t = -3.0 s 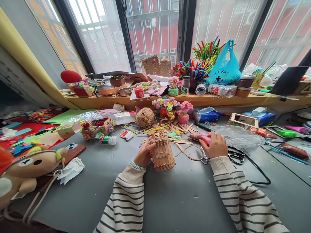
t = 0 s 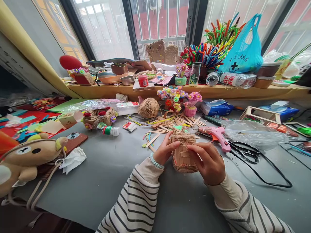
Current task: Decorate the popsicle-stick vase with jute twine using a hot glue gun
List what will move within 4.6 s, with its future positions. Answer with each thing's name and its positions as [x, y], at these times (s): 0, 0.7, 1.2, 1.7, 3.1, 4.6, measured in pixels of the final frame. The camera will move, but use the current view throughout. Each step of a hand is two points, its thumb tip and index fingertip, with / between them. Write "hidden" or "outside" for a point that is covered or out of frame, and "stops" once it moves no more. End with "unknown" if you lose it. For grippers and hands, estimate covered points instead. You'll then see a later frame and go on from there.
jute twine strand: [188, 146] [188, 146] [195, 143] [195, 143] [196, 144] [192, 141]
right hand: [192, 151]/[188, 147] [192, 151]/[188, 147] [201, 148]/[197, 145] [201, 148]/[198, 144] [201, 152]/[198, 145] [203, 152]/[194, 142]

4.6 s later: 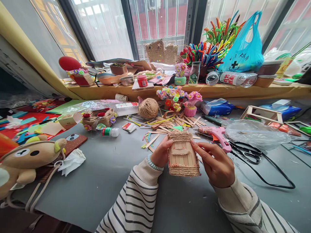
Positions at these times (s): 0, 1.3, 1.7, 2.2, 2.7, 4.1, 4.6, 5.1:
popsicle-stick vase: [183, 154] [180, 157] [180, 158] [180, 159] [180, 159] [180, 155] [179, 160] [178, 161]
jute twine strand: [191, 142] [183, 143] [183, 143] [180, 144] [180, 144] [195, 143] [196, 148] [197, 144]
left hand: [175, 140]/[181, 132] [177, 142]/[186, 139] [177, 143]/[183, 137] [179, 145]/[181, 136] [179, 145]/[182, 137] [175, 140]/[182, 135] [168, 145]/[177, 130] [166, 145]/[176, 130]
right hand: [203, 152]/[194, 143] [199, 150]/[185, 144] [198, 152]/[184, 144] [199, 153]/[181, 147] [197, 152]/[181, 146] [203, 149]/[196, 143] [202, 150]/[200, 149] [202, 145]/[201, 148]

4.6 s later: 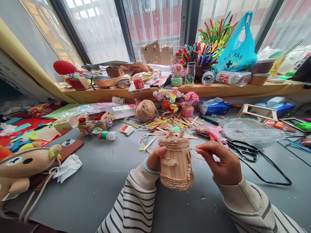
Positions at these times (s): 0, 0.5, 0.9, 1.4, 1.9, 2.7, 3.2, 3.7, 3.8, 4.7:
popsicle-stick vase: [176, 162] [175, 163] [176, 165] [176, 166] [178, 157] [181, 160] stops
left hand: [165, 147]/[174, 131] [163, 148]/[173, 131] [163, 149]/[173, 130] [165, 151]/[175, 131] [170, 145]/[171, 129] [180, 154]/[172, 130] [179, 150]/[171, 131] [178, 149]/[171, 131] [178, 149]/[171, 131] [176, 147]/[176, 133]
right hand: [199, 151]/[197, 150] [198, 146]/[198, 149] [196, 148]/[196, 151] [194, 149]/[196, 152] [201, 143]/[201, 140] [187, 153]/[195, 145] [192, 149]/[198, 144] [195, 148]/[200, 154] [195, 147]/[199, 153] [191, 150]/[189, 141]

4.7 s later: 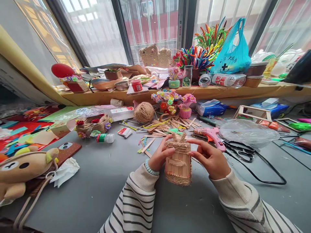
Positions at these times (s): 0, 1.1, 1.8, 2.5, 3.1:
popsicle-stick vase: [178, 162] [178, 164] [178, 158] [178, 155] [174, 154]
left hand: [173, 149]/[174, 135] [175, 148]/[179, 140] [175, 147]/[175, 135] [178, 152]/[171, 131] [173, 148]/[166, 130]
right hand: [188, 151]/[186, 142] [188, 156]/[194, 155] [189, 154]/[191, 147] [190, 152]/[190, 145] [190, 154]/[190, 151]

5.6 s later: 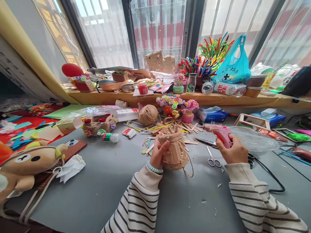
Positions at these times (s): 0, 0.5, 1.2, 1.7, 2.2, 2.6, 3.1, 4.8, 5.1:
pink hot glue gun: [221, 133] [211, 139] [207, 141] stops
right hand: [216, 138]/[224, 136] [205, 146]/[215, 151] [201, 148]/[211, 153] [201, 149]/[211, 153] [205, 148]/[210, 151] [204, 148]/[210, 151] [205, 148]/[209, 152] [207, 148]/[210, 150] [202, 148]/[210, 150]

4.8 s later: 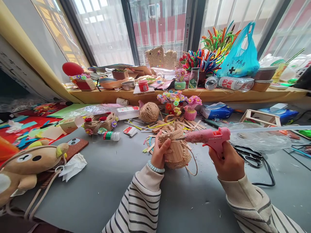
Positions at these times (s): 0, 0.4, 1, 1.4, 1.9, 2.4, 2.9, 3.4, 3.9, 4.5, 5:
right hand: [211, 147]/[214, 149] [206, 146]/[214, 149] [207, 146]/[215, 149] [208, 146]/[216, 150] [209, 146]/[215, 149] [210, 146]/[215, 143] [212, 145]/[216, 146] [209, 145]/[217, 148] [212, 146]/[216, 145] [213, 145]/[216, 141] [212, 145]/[216, 144]

